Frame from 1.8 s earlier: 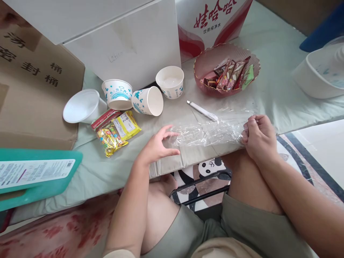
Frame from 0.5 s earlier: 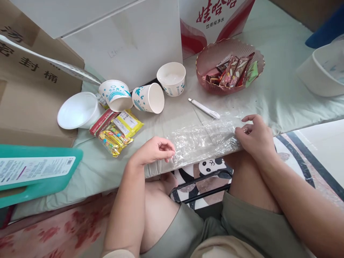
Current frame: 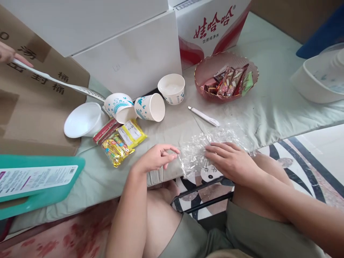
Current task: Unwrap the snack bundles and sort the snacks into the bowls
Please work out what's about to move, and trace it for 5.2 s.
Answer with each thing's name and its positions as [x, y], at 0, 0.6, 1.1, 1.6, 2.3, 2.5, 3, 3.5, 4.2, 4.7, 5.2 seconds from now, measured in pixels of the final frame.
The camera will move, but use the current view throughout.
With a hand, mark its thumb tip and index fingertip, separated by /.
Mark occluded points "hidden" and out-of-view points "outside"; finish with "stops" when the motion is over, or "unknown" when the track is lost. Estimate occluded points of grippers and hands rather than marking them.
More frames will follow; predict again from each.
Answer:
clear plastic wrap: [207, 149] [187, 132] [184, 138] [185, 136] [181, 132] [185, 129] [188, 128] [168, 76] hidden hidden hidden
paper cup with blue leaf print: [150, 108] [150, 108] [150, 108] [150, 108] [150, 108] [150, 108] [150, 108] [150, 108] [150, 110] [129, 108] [159, 115]
paper cup with blue rainbow print: [120, 108] [120, 108] [120, 108] [120, 108] [120, 108] [120, 108] [120, 108] [120, 108] [120, 108] [131, 117] [147, 129]
left hand: [178, 158]/[179, 155] [165, 136]/[184, 128] [174, 129]/[174, 123] [177, 131]/[168, 118] [161, 124]/[167, 132] [175, 135]/[172, 128] [185, 130]/[188, 126] [175, 128]/[179, 129] [147, 131]/[152, 137] [142, 132]/[133, 126] [152, 140]/[151, 135]
right hand: [214, 162]/[203, 158] [189, 118]/[189, 122] [190, 126]/[186, 123] [191, 127]/[193, 115] [199, 122]/[194, 129] [193, 127]/[196, 121] [186, 130]/[191, 130] [176, 86]/[175, 85] [154, 107]/[151, 95] [127, 91]/[117, 92] [160, 125]/[159, 125]

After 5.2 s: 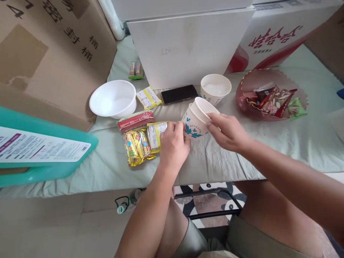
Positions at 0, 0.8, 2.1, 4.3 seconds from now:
paper cup with blue leaf print: [204, 113] [213, 130] [211, 116] [198, 105]
paper cup with blue rainbow print: [192, 125] [213, 136] [177, 119] outside
left hand: [183, 137]/[185, 132] [215, 125]/[206, 119] [191, 145]/[167, 110] [343, 117]/[336, 128]
right hand: [206, 125]/[202, 125] [223, 149]/[221, 150] [224, 119]/[215, 121] [259, 119]/[255, 120]

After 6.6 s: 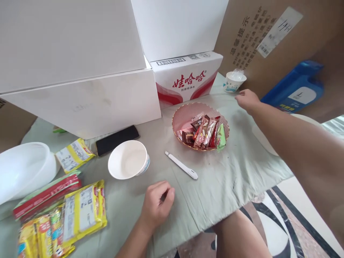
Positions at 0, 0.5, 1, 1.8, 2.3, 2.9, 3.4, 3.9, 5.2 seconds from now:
paper cup with blue leaf print: [130, 160] [130, 160] [130, 160] [130, 160] [135, 165] [150, 142] stops
yellow and white snack packets: [83, 210] [83, 210] [83, 210] [111, 244] [259, 122] [233, 120] [139, 203] [141, 188] [128, 186]
white utility knife: [182, 165] [182, 165] [182, 165] [182, 165] [182, 165] [182, 165] [182, 165] [182, 165] [153, 195]
left hand: [171, 187]/[166, 203] [172, 192]/[170, 201] [61, 251]/outside outside [121, 176]/[115, 174] [135, 174]/[139, 168] [137, 204]/[149, 182] [138, 185]/[140, 169] [137, 191]/[130, 175]

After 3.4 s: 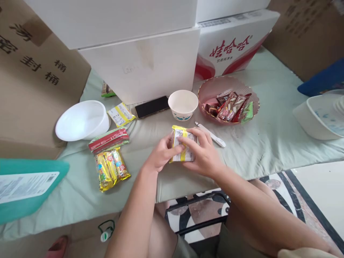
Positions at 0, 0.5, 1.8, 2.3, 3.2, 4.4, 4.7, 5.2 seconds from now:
yellow and white snack packets: [183, 144] [181, 137] [171, 134] [172, 134] [157, 137] [185, 151] stops
white utility knife: [211, 135] [211, 135] [189, 145] [185, 146] [196, 143] [215, 143] stops
clear plastic wrap: hidden hidden hidden hidden hidden [181, 145] [175, 145] [183, 162]
left hand: [183, 143]/[185, 136] [177, 136]/[175, 128] [174, 142]/[168, 130] [176, 142]/[169, 129] [159, 137]/[146, 128] [146, 144]/[144, 135] [152, 149]/[156, 151] [159, 163]/[161, 163]
right hand: [183, 157]/[178, 139] [182, 145]/[184, 136] [183, 146]/[183, 151] [180, 148]/[181, 153] [194, 147]/[191, 143] [216, 143]/[211, 136] [203, 146]/[200, 148] [199, 169]/[189, 172]

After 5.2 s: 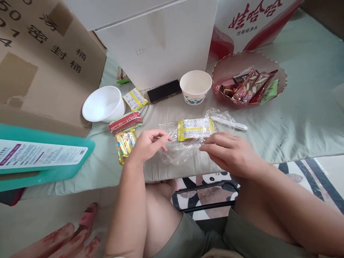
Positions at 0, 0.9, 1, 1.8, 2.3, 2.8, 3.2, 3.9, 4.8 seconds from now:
yellow and white snack packets: [196, 129] [194, 135] [192, 135] [218, 123] [270, 44] [242, 70] stops
clear plastic wrap: [193, 140] [188, 155] [188, 156] [187, 147] [210, 133] [188, 143] [202, 144] [195, 139] [189, 126]
left hand: [170, 139]/[171, 141] [175, 128]/[168, 127] [176, 132]/[170, 134] [163, 124]/[160, 128] [167, 122]/[166, 126] [161, 123]/[157, 119] [195, 145]/[197, 144] [180, 146]/[188, 143] [164, 123]/[166, 129]
right hand: [210, 146]/[198, 149] [200, 149]/[191, 149] [199, 148]/[188, 144] [211, 126]/[212, 115] [295, 16]/[299, 5] [204, 147]/[197, 142] [213, 155]/[205, 145] [219, 140]/[215, 139] [211, 118]/[214, 118]

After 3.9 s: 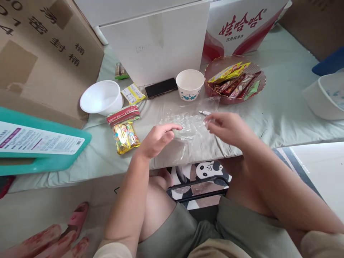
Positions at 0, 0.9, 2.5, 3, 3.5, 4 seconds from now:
clear plastic wrap: [188, 128] [183, 118] [192, 125] [191, 141] [191, 133] [191, 123]
left hand: [175, 129]/[182, 131] [160, 115]/[162, 121] [161, 109]/[158, 110] [140, 102]/[146, 111] [166, 110]/[176, 114] [185, 115]/[186, 125]
right hand: [208, 129]/[205, 129] [203, 111]/[205, 112] [186, 145]/[185, 127] [193, 167]/[181, 157] unknown

